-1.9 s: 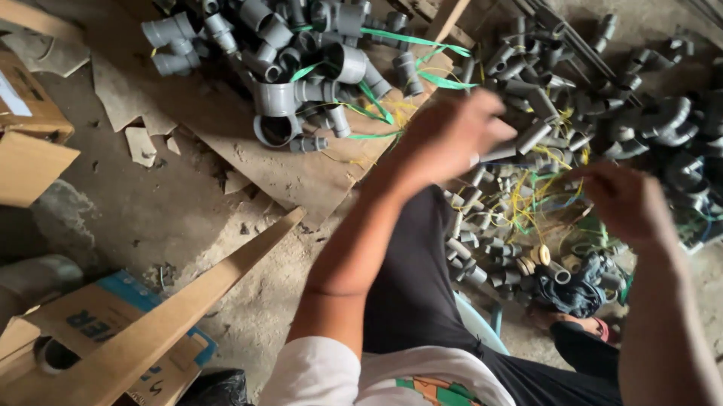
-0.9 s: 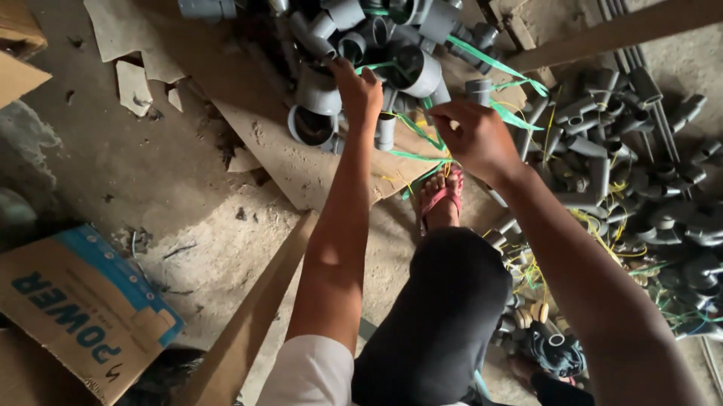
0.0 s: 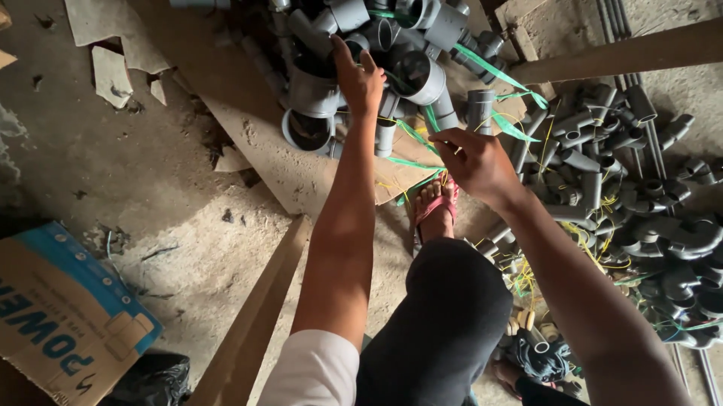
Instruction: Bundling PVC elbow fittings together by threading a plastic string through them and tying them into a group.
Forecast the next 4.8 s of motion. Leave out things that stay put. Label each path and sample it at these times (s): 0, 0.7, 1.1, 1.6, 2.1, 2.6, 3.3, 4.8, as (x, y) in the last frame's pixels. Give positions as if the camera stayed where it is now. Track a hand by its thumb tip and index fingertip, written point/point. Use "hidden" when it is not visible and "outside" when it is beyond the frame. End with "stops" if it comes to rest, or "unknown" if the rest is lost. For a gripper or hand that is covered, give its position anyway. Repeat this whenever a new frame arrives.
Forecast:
gray PVC tee fitting: (310, 33) (314, 39) (310, 36) (319, 39) (372, 62) (449, 79) (379, 106) (449, 137)
left hand: (364, 52)/(335, 37) (368, 48)/(339, 23) (361, 43)/(327, 18) (358, 61)/(331, 40) (406, 118)/(385, 82) (433, 163)/(449, 137) (299, 29)/(292, 34) (414, 138)/(419, 128)
right hand: (441, 145)/(433, 141) (444, 161)/(438, 155) (441, 161)/(434, 156) (443, 149)/(440, 138) (422, 115)/(423, 110) (436, 104)/(439, 117) (396, 144)/(402, 121) (463, 159)/(463, 169)

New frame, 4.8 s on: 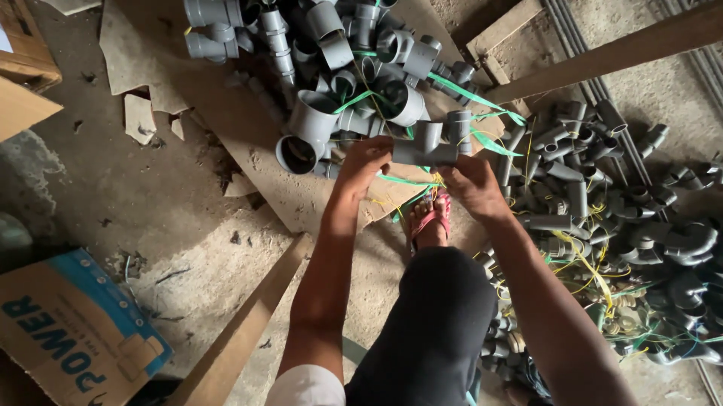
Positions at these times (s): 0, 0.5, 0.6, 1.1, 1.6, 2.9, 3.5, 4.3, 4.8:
yellow string with threaded gray PVC fittings: hidden hidden hidden hidden hidden (508, 218) (502, 225) (532, 245) (696, 404)
gray PVC tee fitting: (425, 148) (426, 153) (425, 153) (425, 149) (421, 131) (374, 61) (373, 60) (446, 111) (446, 111)
left hand: (395, 151)/(399, 143) (404, 153)/(403, 151) (402, 156)/(402, 152) (414, 157)/(407, 150) (404, 126)/(389, 123) (367, 48)/(351, 54) (354, 66)/(338, 66) (439, 165)/(430, 150) outside
right hand: (437, 165)/(437, 174) (430, 159)/(442, 179) (430, 160)/(443, 178) (429, 157)/(439, 168) (436, 149)/(443, 155) (570, 190)/(564, 195) (541, 196)/(533, 199) (589, 305)/(599, 304) outside

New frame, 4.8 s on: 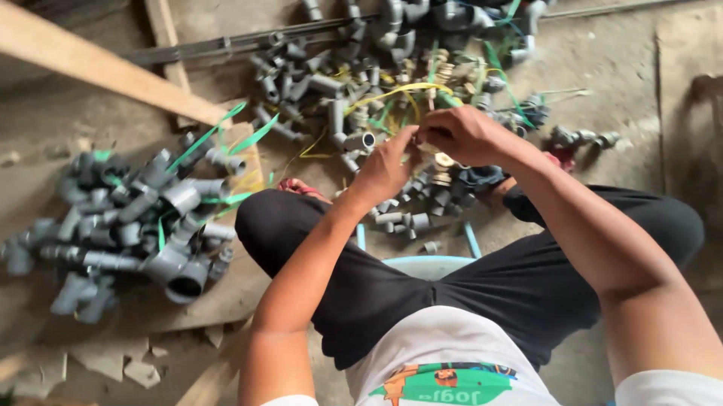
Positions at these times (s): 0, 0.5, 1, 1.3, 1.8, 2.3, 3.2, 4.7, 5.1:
yellow string with threaded gray PVC fittings: (355, 144) (356, 119) (374, 98) (376, 95) (376, 99) (365, 98) (330, 154) (325, 146) (325, 146)
dark blue-gray cloth rag: (481, 178) (481, 178) (481, 178) (464, 154) (413, 187) (420, 223) (450, 204) (407, 120) (420, 109)
gray straight PVC coupling: hidden (442, 165) (442, 165) (442, 165) (442, 165) (442, 165) (403, 152) (391, 154) (401, 158)
left hand: (423, 156)/(424, 125) (410, 113)/(415, 123) (379, 98)/(388, 102) (376, 96)/(384, 99) (367, 97)/(375, 98) (364, 107)/(370, 110) (400, 155)/(395, 163) (404, 160)/(393, 153) (413, 159)/(396, 143)
right hand: (421, 139)/(420, 139) (526, 92)/(524, 101) (472, 152)/(492, 145) (443, 168)/(444, 164) (395, 172)/(388, 167) (423, 182)/(446, 179) (414, 176)/(420, 153) (401, 131)/(411, 124) (419, 114)/(422, 126)

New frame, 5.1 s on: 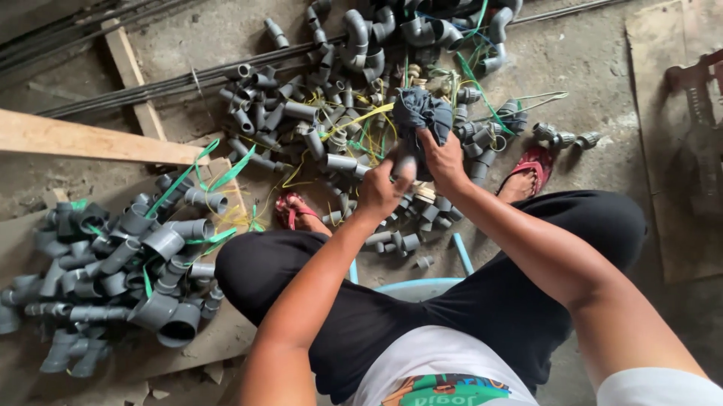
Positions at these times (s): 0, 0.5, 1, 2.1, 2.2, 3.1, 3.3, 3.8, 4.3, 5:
dark blue-gray cloth rag: (423, 118) (431, 113) (441, 111) (404, 130) (400, 147) (397, 159) (391, 163) (422, 135) (449, 122) (456, 114)
gray straight PVC coupling: (404, 165) (413, 157) (413, 153) hidden hidden (374, 149) (382, 154) (402, 168) (384, 145) (387, 150)
left hand: (414, 168)/(399, 151) (430, 178)/(407, 142) (414, 161)/(415, 149) (370, 140)/(381, 157) (365, 137)/(378, 152) (365, 151)/(361, 149) (373, 158)/(371, 153) (399, 166)/(397, 164) (375, 147)/(383, 139) (368, 138)/(382, 147)
right hand: (422, 122)/(426, 134) (416, 123)/(422, 121) (427, 116)/(419, 126) (413, 160)/(414, 140) (426, 165)/(420, 137) (410, 177)/(407, 114) (403, 187)/(411, 120) (437, 125)/(448, 105) (468, 117)/(462, 116) (465, 125)/(467, 135)

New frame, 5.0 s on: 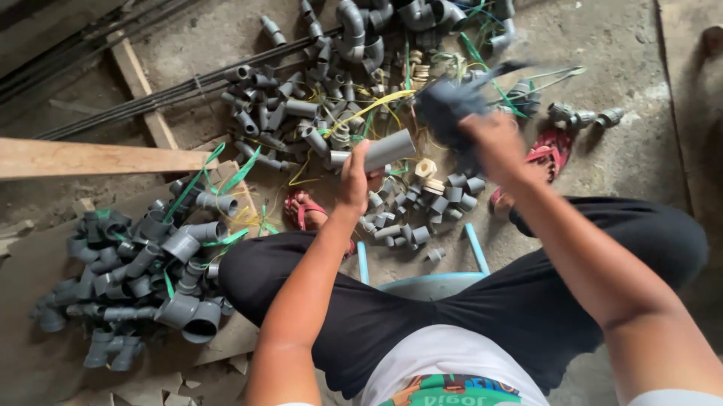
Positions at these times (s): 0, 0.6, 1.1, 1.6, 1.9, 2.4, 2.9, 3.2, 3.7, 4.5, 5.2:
dark blue-gray cloth rag: (454, 111) (428, 151) (462, 132) (423, 186) (432, 144) (462, 152) (433, 173) (434, 181) (424, 132) (404, 156) (417, 157)
gray straight PVC coupling: (386, 150) (385, 163) (377, 152) (395, 177) (402, 138) (394, 153) (392, 156) (389, 163) (389, 146) (393, 164) (446, 118)
left hand: (363, 141)/(379, 149) (362, 140)/(379, 160) (353, 131)/(364, 142) (393, 156)/(386, 140) (413, 159)/(404, 150) (386, 154)/(386, 141) (374, 145)/(388, 142) (370, 148)/(385, 148) (383, 149)/(392, 162) (409, 169)/(407, 169) (442, 189)/(415, 171)
right hand: (463, 121)/(467, 131) (431, 183)/(427, 181) (464, 120)/(465, 120) (400, 201)/(420, 186) (414, 171)/(427, 157) (478, 115)/(467, 89) (427, 164)/(421, 138) (421, 176)/(411, 157) (425, 168)/(425, 117) (401, 200)/(394, 153) (420, 130)/(428, 133)

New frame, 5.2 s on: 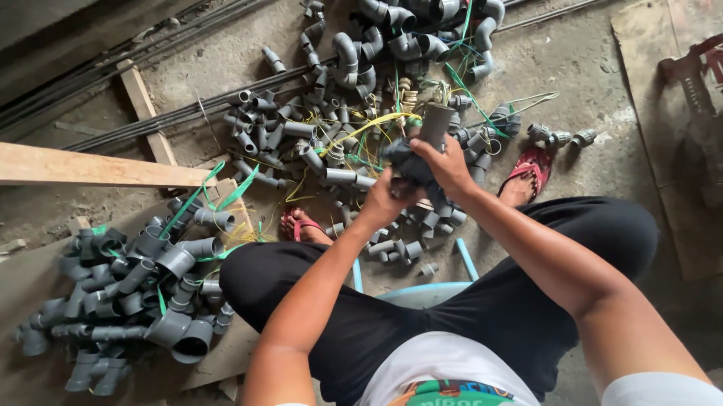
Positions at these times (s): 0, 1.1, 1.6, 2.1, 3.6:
dark blue-gray cloth rag: (409, 165) (364, 161) (392, 146) (390, 147) (407, 202)
gray straight PVC coupling: (434, 127) (388, 190) (430, 150) (404, 176) (365, 157)
left hand: (432, 194)/(407, 179) (354, 159)/(363, 158) (366, 148)/(354, 137) (415, 173)/(395, 154) (350, 147)/(368, 156)
right hand: (411, 139)/(418, 142) (381, 208)/(379, 161) (419, 150)/(419, 128) (416, 168)/(392, 148) (421, 169)/(397, 158)

